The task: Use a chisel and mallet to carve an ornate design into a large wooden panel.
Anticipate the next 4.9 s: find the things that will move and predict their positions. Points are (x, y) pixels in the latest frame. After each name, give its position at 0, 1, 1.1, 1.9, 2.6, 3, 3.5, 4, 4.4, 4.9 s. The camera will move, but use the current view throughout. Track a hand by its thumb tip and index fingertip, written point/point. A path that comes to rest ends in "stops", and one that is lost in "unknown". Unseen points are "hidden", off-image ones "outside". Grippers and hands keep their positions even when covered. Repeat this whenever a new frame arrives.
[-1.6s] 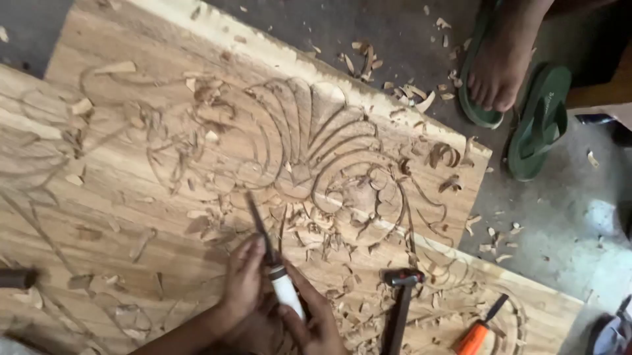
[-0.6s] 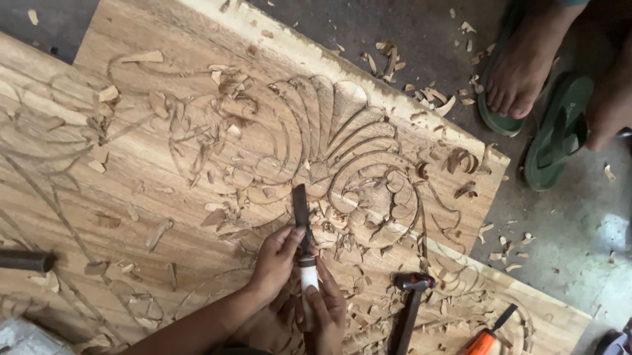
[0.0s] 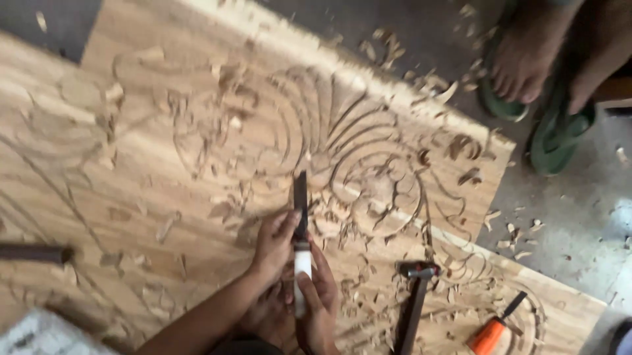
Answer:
white-handled chisel: (302, 246) (309, 251) (307, 250) (301, 247) (297, 247) (288, 247) (318, 254) (315, 250) (328, 246) (313, 252)
left hand: (296, 214)/(303, 225) (301, 224)/(312, 230) (299, 223)/(310, 228) (291, 220)/(302, 220) (291, 220)/(301, 222) (283, 218)/(295, 221) (305, 225)/(310, 225) (303, 221)/(309, 220) (320, 217)/(325, 221) (302, 220)/(309, 220)
right hand: (300, 274)/(308, 241) (310, 281)/(318, 250) (309, 280)/(318, 250) (300, 275)/(309, 244) (294, 274)/(306, 245) (288, 276)/(300, 237) (325, 281)/(326, 254) (322, 276)/(323, 249) (333, 274)/(337, 246) (319, 281)/(322, 254)

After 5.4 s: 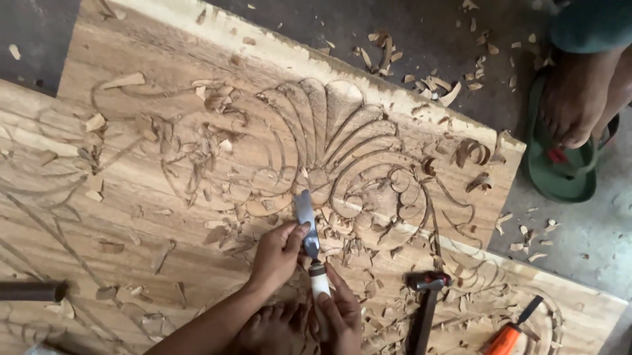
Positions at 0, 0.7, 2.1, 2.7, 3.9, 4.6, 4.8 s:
white-handled chisel: (316, 266) (306, 256) (310, 256) (324, 267) (309, 261) (325, 274) (343, 267)
left hand: (303, 230)/(311, 228) (300, 216)/(308, 225) (295, 214)/(306, 227) (282, 219)/(288, 209) (298, 230)/(308, 231) (312, 234)/(317, 236) (294, 225)/(287, 189)
right hand: (321, 297)/(324, 267) (311, 287)/(318, 255) (313, 292)/(319, 267) (327, 304)/(334, 269) (312, 298)/(320, 263) (324, 310)/(335, 277) (341, 304)/(354, 270)

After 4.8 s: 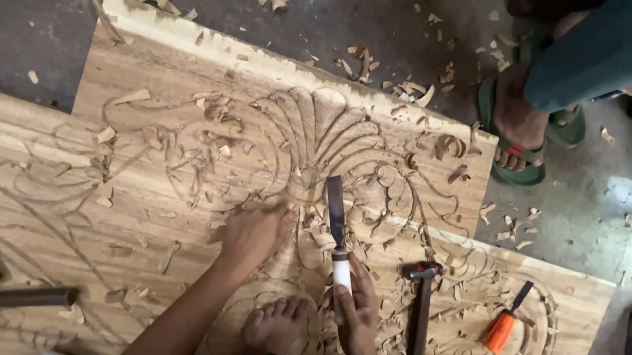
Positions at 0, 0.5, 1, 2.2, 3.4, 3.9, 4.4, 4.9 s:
white-handled chisel: (340, 252) (306, 258) (303, 261) (349, 246) (245, 224) (248, 223) (268, 243) (295, 271)
left hand: (293, 216)/(284, 184) (296, 230)/(307, 234) (294, 233)/(305, 240) (298, 215)/(292, 182) (271, 216)/(266, 217) (276, 215)/(269, 216) (278, 217)/(273, 221) (311, 278)/(308, 267)
right hand: (339, 286)/(351, 255) (308, 290)/(319, 262) (304, 292)/(314, 264) (344, 283)/(360, 247) (327, 258)/(319, 251) (326, 264)/(318, 258) (74, 340)/(69, 299) (317, 298)/(302, 268)

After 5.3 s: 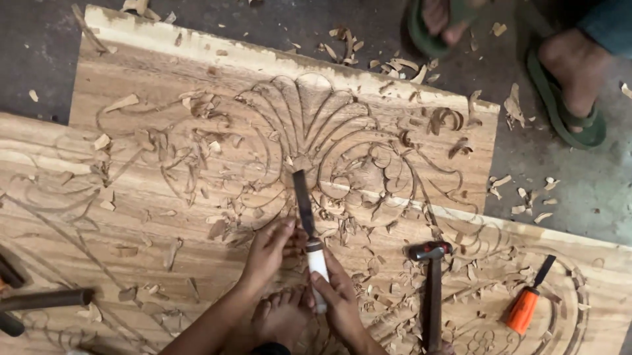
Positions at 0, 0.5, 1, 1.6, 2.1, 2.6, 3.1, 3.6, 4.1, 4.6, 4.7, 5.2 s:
white-handled chisel: (313, 244) (292, 249) (323, 214) (352, 235) (320, 228) (259, 105) (247, 104) (217, 94) (239, 110) (234, 116) (232, 117) (233, 122)
left hand: (292, 228)/(298, 222) (281, 227)/(294, 227) (299, 195)/(312, 203) (302, 225)/(281, 190) (336, 234)/(353, 200) (253, 93)/(266, 98) (238, 94)/(257, 104) (208, 76)/(228, 82) (225, 97)/(244, 105) (220, 104)/(240, 111) (219, 105)/(239, 113) (218, 112)/(238, 117)
right hand: (312, 277)/(316, 243) (291, 279)/(302, 246) (332, 237)/(329, 207) (355, 265)/(356, 236) (360, 258)/(345, 225) (276, 170)/(283, 165) (277, 171)/(285, 166) (287, 177)/(278, 173) (276, 170)/(281, 166) stops

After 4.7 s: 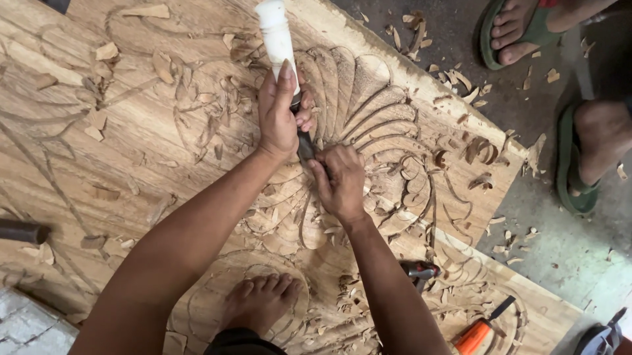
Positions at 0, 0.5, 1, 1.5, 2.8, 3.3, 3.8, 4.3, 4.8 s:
white-handled chisel: (287, 85) (286, 92) (279, 94) (283, 93) (274, 100) (294, 76) (310, 74) (318, 75) (312, 79)
left hand: (284, 68)/(298, 83) (280, 76)/(295, 88) (273, 85)/(289, 94) (278, 85)/(297, 94) (264, 91)/(283, 97) (293, 63)/(307, 71) (309, 58)/(320, 70) (319, 63)/(330, 70) (316, 66)/(327, 70)
right hand: (311, 161)/(318, 160) (312, 165)/(319, 163) (313, 169)/(320, 167) (313, 164)/(319, 163) (312, 167)/(316, 166) (329, 159)/(325, 156) (316, 153)/(323, 150) stops

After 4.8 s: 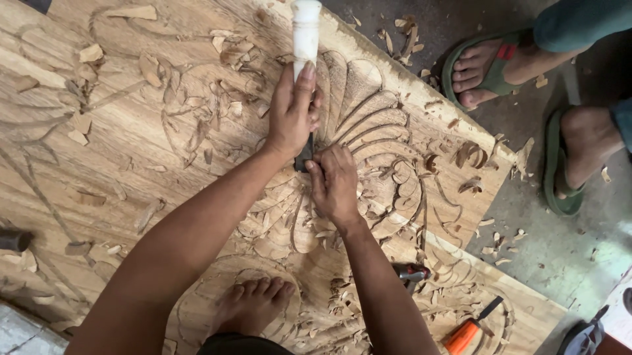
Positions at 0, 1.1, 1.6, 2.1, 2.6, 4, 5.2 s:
white-handled chisel: (304, 86) (306, 88) (296, 98) (294, 94) (294, 93) (342, 252) (323, 219)
left hand: (308, 73)/(319, 76) (310, 72)/(319, 75) (301, 89)/(309, 91) (300, 86)/(308, 85) (295, 85)/(305, 85) (330, 247)/(332, 234) (325, 198)/(328, 206)
right hand: (309, 161)/(316, 164) (311, 163)/(318, 161) (309, 169)/(314, 166) (307, 167)/(315, 166) (308, 168)/(314, 167) (332, 276)/(337, 248) (324, 260)/(332, 225)

